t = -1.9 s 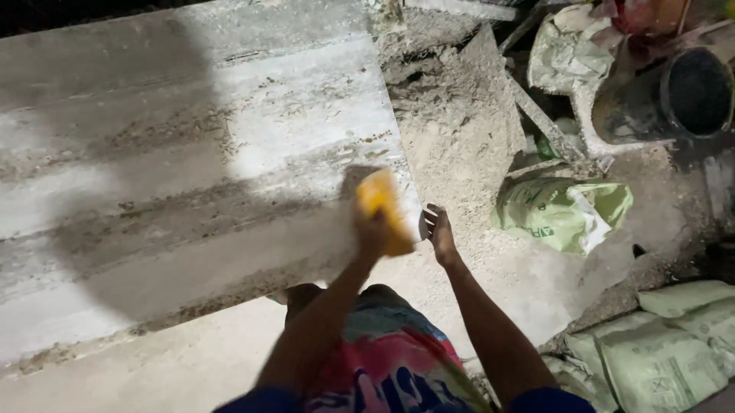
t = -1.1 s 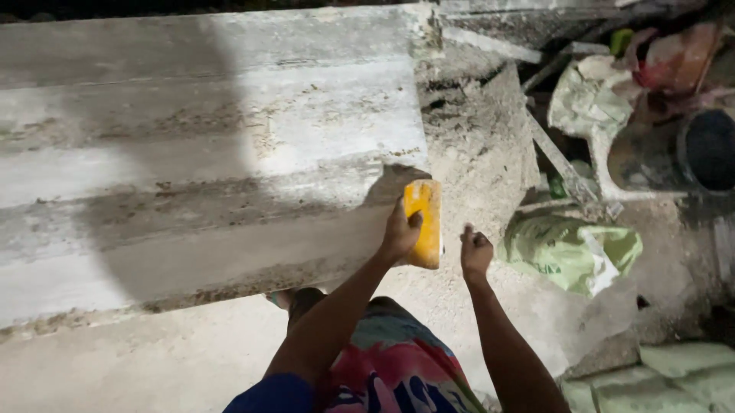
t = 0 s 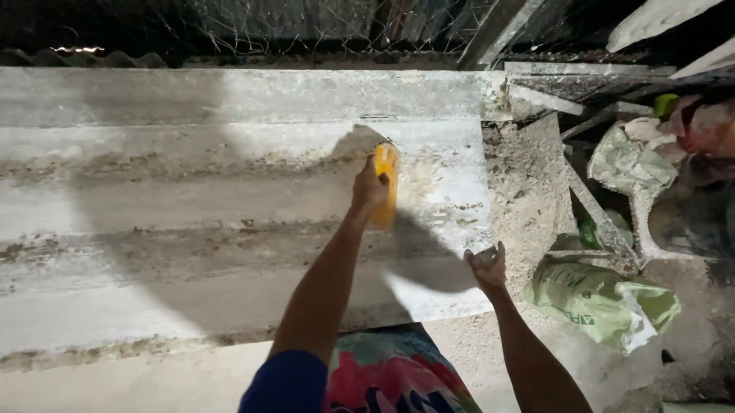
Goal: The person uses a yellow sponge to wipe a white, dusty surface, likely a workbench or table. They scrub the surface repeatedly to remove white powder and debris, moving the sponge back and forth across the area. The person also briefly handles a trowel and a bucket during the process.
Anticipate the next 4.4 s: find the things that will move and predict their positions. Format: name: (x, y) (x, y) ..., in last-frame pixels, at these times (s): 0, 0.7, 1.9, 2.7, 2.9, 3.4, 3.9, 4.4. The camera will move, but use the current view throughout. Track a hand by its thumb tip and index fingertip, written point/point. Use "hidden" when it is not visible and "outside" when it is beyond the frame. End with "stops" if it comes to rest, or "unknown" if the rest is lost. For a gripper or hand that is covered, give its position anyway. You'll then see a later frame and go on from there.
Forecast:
orange plastic scraper: (385, 186) (381, 158) (377, 172) (346, 185) (352, 222) (429, 166) (482, 166) (502, 207)
small grey scraper blade: (485, 258) (492, 254) (493, 250) (491, 248) (492, 248) (496, 248) (494, 251) (520, 265)
left hand: (385, 173)/(372, 153) (381, 159)/(378, 157) (375, 160)/(370, 149) (334, 182)/(330, 167) (345, 210)/(329, 210) (434, 159)/(422, 142) (484, 159)/(479, 136) (501, 200)/(495, 178)
right hand: (465, 250)/(497, 241) (485, 251)/(503, 242) (485, 246)/(499, 245) (480, 247)/(499, 244) (482, 248)/(501, 241) (486, 246)/(505, 238) (488, 250)/(504, 243) (515, 268)/(529, 259)

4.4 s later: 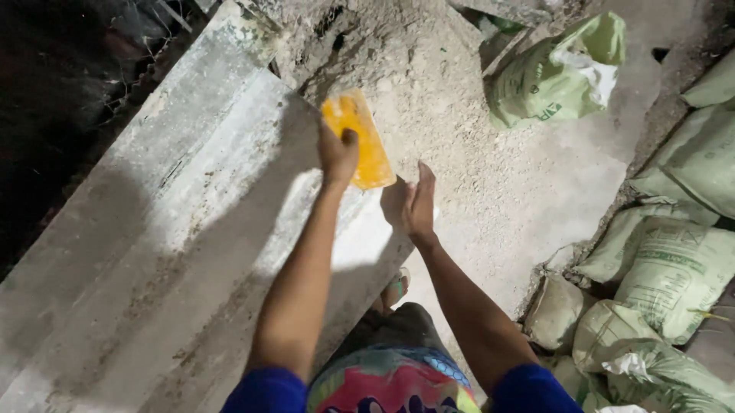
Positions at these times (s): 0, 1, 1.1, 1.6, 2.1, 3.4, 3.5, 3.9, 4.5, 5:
orange plastic scraper: (358, 139) (355, 294) (379, 232) (386, 251) outside outside outside outside outside outside
small grey scraper blade: (415, 179) (442, 286) (443, 290) (438, 283) (342, 338) hidden hidden hidden hidden hidden
left hand: (349, 136)/(326, 119) (359, 286)/(372, 279) (388, 233)/(388, 222) (381, 248)/(372, 230) outside outside outside outside outside outside
right hand: (412, 187)/(418, 164) (444, 290)/(431, 286) (442, 292)/(432, 290) (440, 278)/(428, 283) (344, 342)/(336, 340) outside outside outside outside outside

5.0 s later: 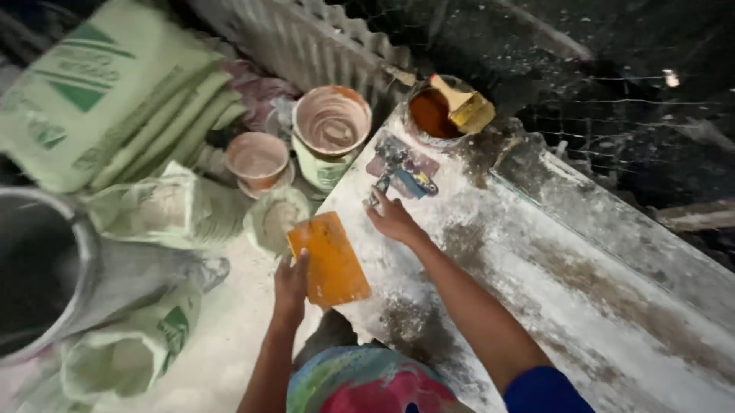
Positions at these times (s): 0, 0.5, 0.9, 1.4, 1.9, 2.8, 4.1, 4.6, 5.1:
orange plastic scraper: (330, 259) (336, 202) (332, 192) (333, 190) (333, 188) (387, 166) (388, 166) (388, 166) hidden
black-handled putty knife: (381, 186) (403, 199) (387, 209) (389, 213) (386, 205) (390, 194) (382, 186) (382, 186) hidden
left hand: (303, 250)/(300, 247) (323, 186)/(320, 190) (325, 170)/(323, 170) (323, 169)/(322, 172) (324, 168)/(325, 170) (367, 166)/(357, 174) (435, 272)/(453, 245) (500, 306)/(518, 284) (572, 276)/(588, 257)
right hand: (368, 209)/(374, 190) (395, 205)/(393, 192) (387, 227)/(381, 215) (389, 234)/(385, 220) (381, 229)/(379, 218) (389, 218)/(385, 206) (446, 277)/(429, 261) (532, 335)/(508, 307) (653, 394)/(637, 371)

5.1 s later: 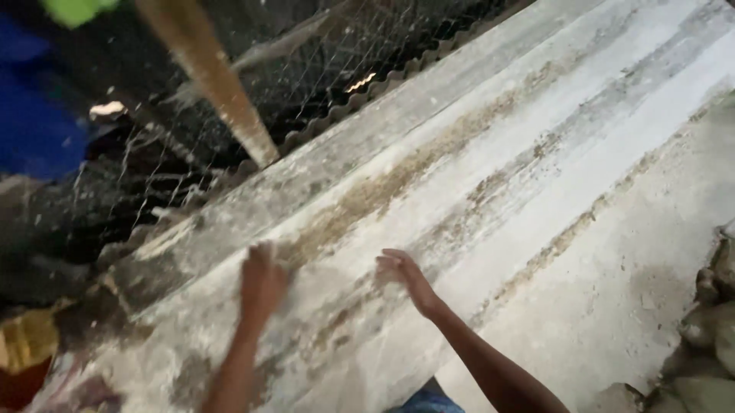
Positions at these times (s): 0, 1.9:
left hand: (282, 268)/(267, 247) (387, 391)/(370, 387)
right hand: (395, 260)/(382, 252) (515, 256)/(504, 263)

